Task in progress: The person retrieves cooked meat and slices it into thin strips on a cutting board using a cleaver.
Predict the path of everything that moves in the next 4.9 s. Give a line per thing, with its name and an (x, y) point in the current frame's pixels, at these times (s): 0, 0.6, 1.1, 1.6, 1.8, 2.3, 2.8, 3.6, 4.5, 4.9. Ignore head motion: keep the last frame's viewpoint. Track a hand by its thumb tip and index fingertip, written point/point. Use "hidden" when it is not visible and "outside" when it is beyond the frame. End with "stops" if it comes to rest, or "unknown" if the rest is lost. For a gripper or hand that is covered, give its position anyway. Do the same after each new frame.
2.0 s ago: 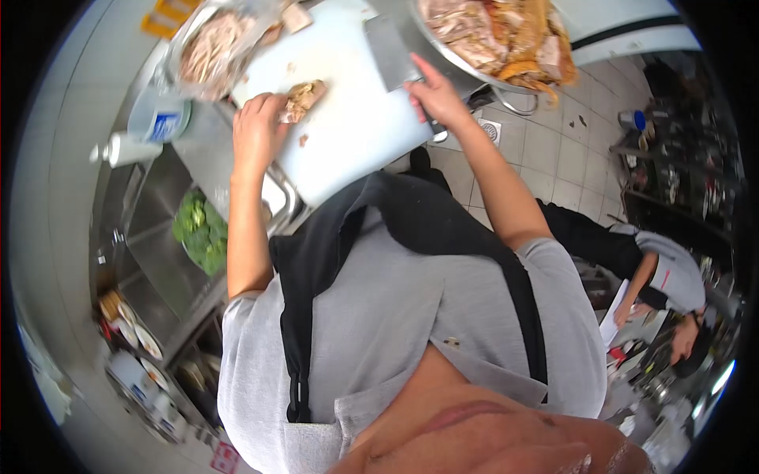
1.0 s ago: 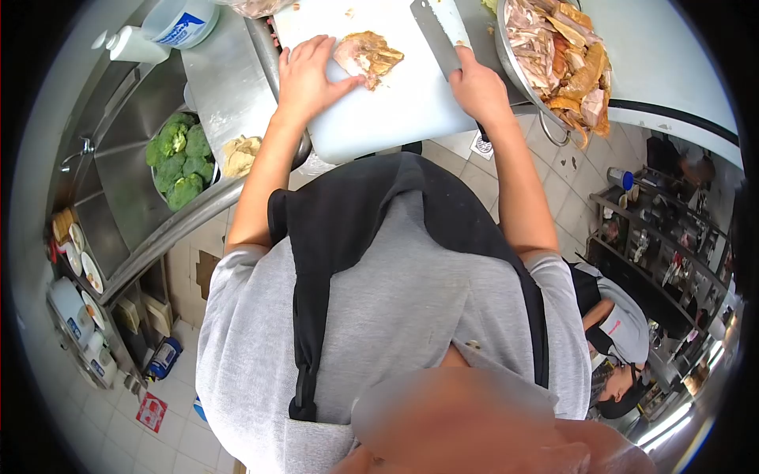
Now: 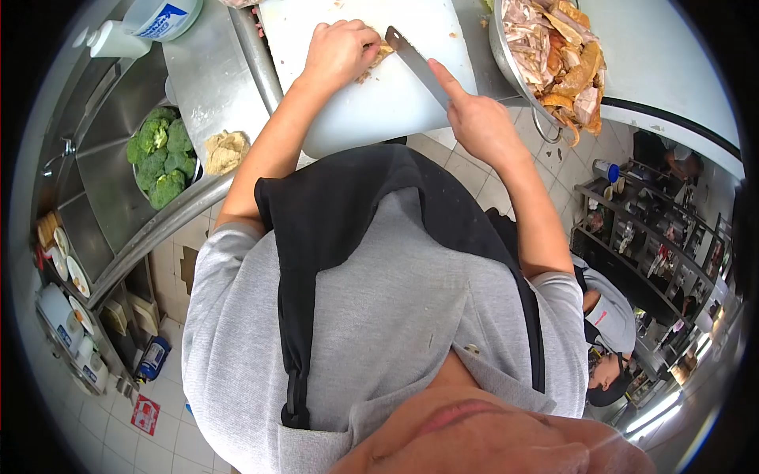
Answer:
steel cleaver with black handle: (425, 71) (421, 62) (407, 61) (404, 39) (408, 51) (403, 57) (374, 34) (390, 55) (371, 42) (382, 30)
left hand: (375, 48)/(373, 45) (372, 46)/(372, 43) (373, 47)/(372, 44) (365, 42)/(364, 39) (362, 43)/(361, 40) (364, 42)/(364, 39) (364, 43)/(362, 38) (357, 39)/(355, 33) (343, 39)/(342, 32) (343, 39)/(343, 33)
right hand: (455, 106)/(433, 63) (447, 99)/(428, 53) (443, 97)/(415, 53) (432, 69)/(410, 28) (443, 83)/(416, 38) (443, 88)/(409, 44) (412, 70)/(387, 31) (425, 87)/(393, 46) (412, 77)/(380, 38) (410, 61)/(389, 23)

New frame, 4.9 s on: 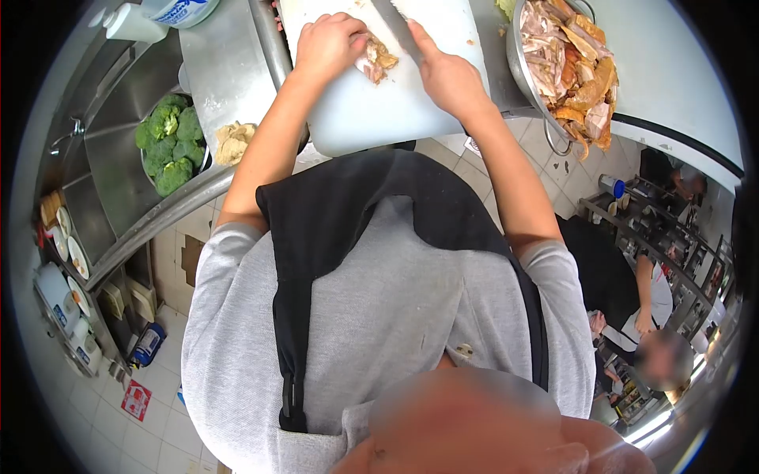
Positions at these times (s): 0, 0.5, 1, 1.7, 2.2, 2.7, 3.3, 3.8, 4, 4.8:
steel cleaver with black handle: (402, 32) (397, 58) (380, 38) (385, 51) (393, 30) (386, 58) (391, 36) (376, 59) (372, 53) (382, 47)
browned piece of cooked meat: (377, 59) (377, 60) (378, 58) (374, 60) (374, 62) (378, 59) (375, 63) (385, 46) stops
left hand: (362, 39)/(362, 32) (361, 39)/(360, 33) (361, 39)/(359, 34) (357, 44)/(354, 37) (357, 46)/(354, 39) (355, 48)/(351, 42) (351, 51)/(350, 43) stops
right hand: (427, 65)/(409, 26) (431, 90)/(403, 48) (414, 71)/(392, 31) (420, 82)/(392, 42) (417, 60)/(400, 21) (420, 87)/(390, 46) (419, 68)/(399, 27) (420, 104)/(389, 58) (424, 99)/(386, 53) (409, 75)/(394, 36)

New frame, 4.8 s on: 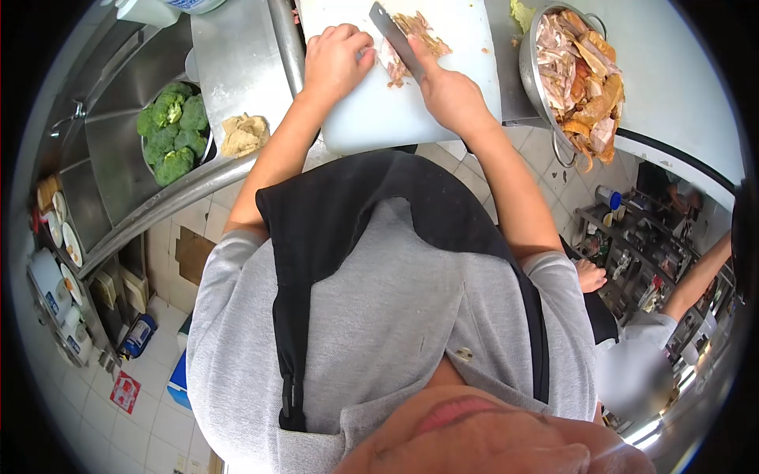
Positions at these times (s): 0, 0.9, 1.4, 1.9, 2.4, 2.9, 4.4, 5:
steel cleaver with black handle: (401, 49) (459, 63) (480, 82) (448, 71) (386, 75) (384, 62) (471, 53) (475, 59)
browned piece of cooked meat: (403, 53) (412, 47) (415, 43) (415, 43) (415, 43) (415, 43) (402, 52) (401, 60)
left hand: (369, 53)/(368, 45) (384, 67)/(395, 50) outside (341, 55)/(350, 42) (350, 64)/(349, 54) (345, 65)/(343, 54) (389, 51)/(415, 36) (397, 63)/(395, 51)
right hand: (426, 79)/(414, 39) (466, 93)/(473, 53) (482, 104)/(497, 73) (461, 101)/(465, 61) (419, 114)/(399, 68) (416, 97)/(395, 54) (471, 72)/(486, 44) (474, 76)/(490, 47)

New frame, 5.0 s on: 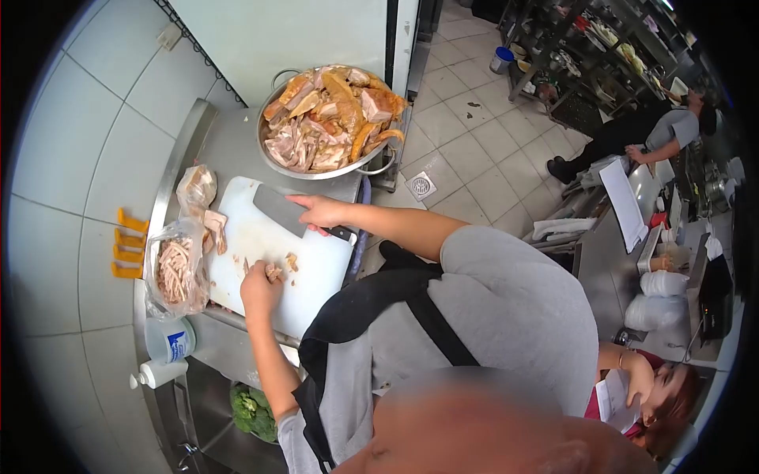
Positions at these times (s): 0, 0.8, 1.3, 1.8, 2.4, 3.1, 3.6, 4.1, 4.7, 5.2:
browned piece of cooked meat: (273, 273) (177, 256) hidden hidden hidden hidden hidden hidden hidden hidden
left hand: (275, 274)/(267, 271) (181, 269)/(176, 258) (230, 266)/(225, 262) (291, 267)/(288, 259) (283, 287)/(280, 283) (204, 274)/(199, 272) (283, 280)/(280, 276) (262, 293)/(258, 284) (178, 264)/(171, 260) (265, 308)/(261, 307)

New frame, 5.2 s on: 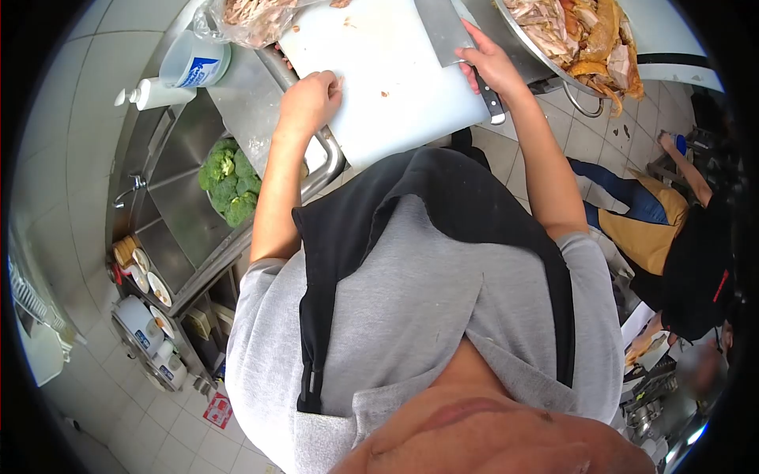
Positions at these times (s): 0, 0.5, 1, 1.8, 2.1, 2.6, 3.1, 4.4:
steel cleaver with black handle: (452, 41) (451, 34) (458, 37) (459, 39) (450, 38) (437, 42) stops
small pale piece of cooked meat: hidden hidden hidden outside (374, 40) (367, 47) (371, 45) (352, 35)
left hand: (336, 94)/(331, 89) outside outside outside (331, 60)/(334, 30) (362, 68)/(358, 48) (381, 61)/(370, 40) (350, 53)/(338, 37)
right hand: (458, 51)/(460, 23) (460, 55)/(463, 25) (456, 54)/(460, 24) (462, 57)/(463, 25) (457, 55)/(464, 27) (457, 59)/(444, 20) stops

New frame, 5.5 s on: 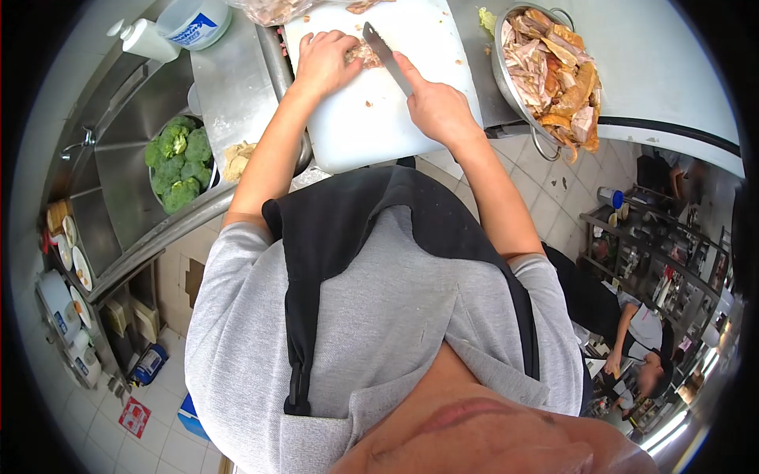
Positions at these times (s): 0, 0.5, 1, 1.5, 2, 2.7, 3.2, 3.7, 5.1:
steel cleaver with black handle: (393, 66) (386, 65) (386, 47) (388, 65) (380, 64) (372, 67) (373, 66) (366, 71) (402, 68)
left hand: (358, 59)/(355, 45) (358, 60)/(357, 45) (357, 61)/(355, 45) (354, 65)/(351, 49) (356, 64)/(352, 49) (349, 67)/(343, 53) (344, 69)/(337, 57) (340, 70)/(333, 60) (338, 63)/(331, 50)
right hand: (417, 98)/(398, 56) (412, 95)/(389, 54) (407, 76)/(391, 35) (422, 93)/(395, 55) (411, 95)/(386, 56) (402, 101)/(375, 64) (401, 100)/(378, 60) (396, 98)/(372, 60) (422, 85)/(408, 46)

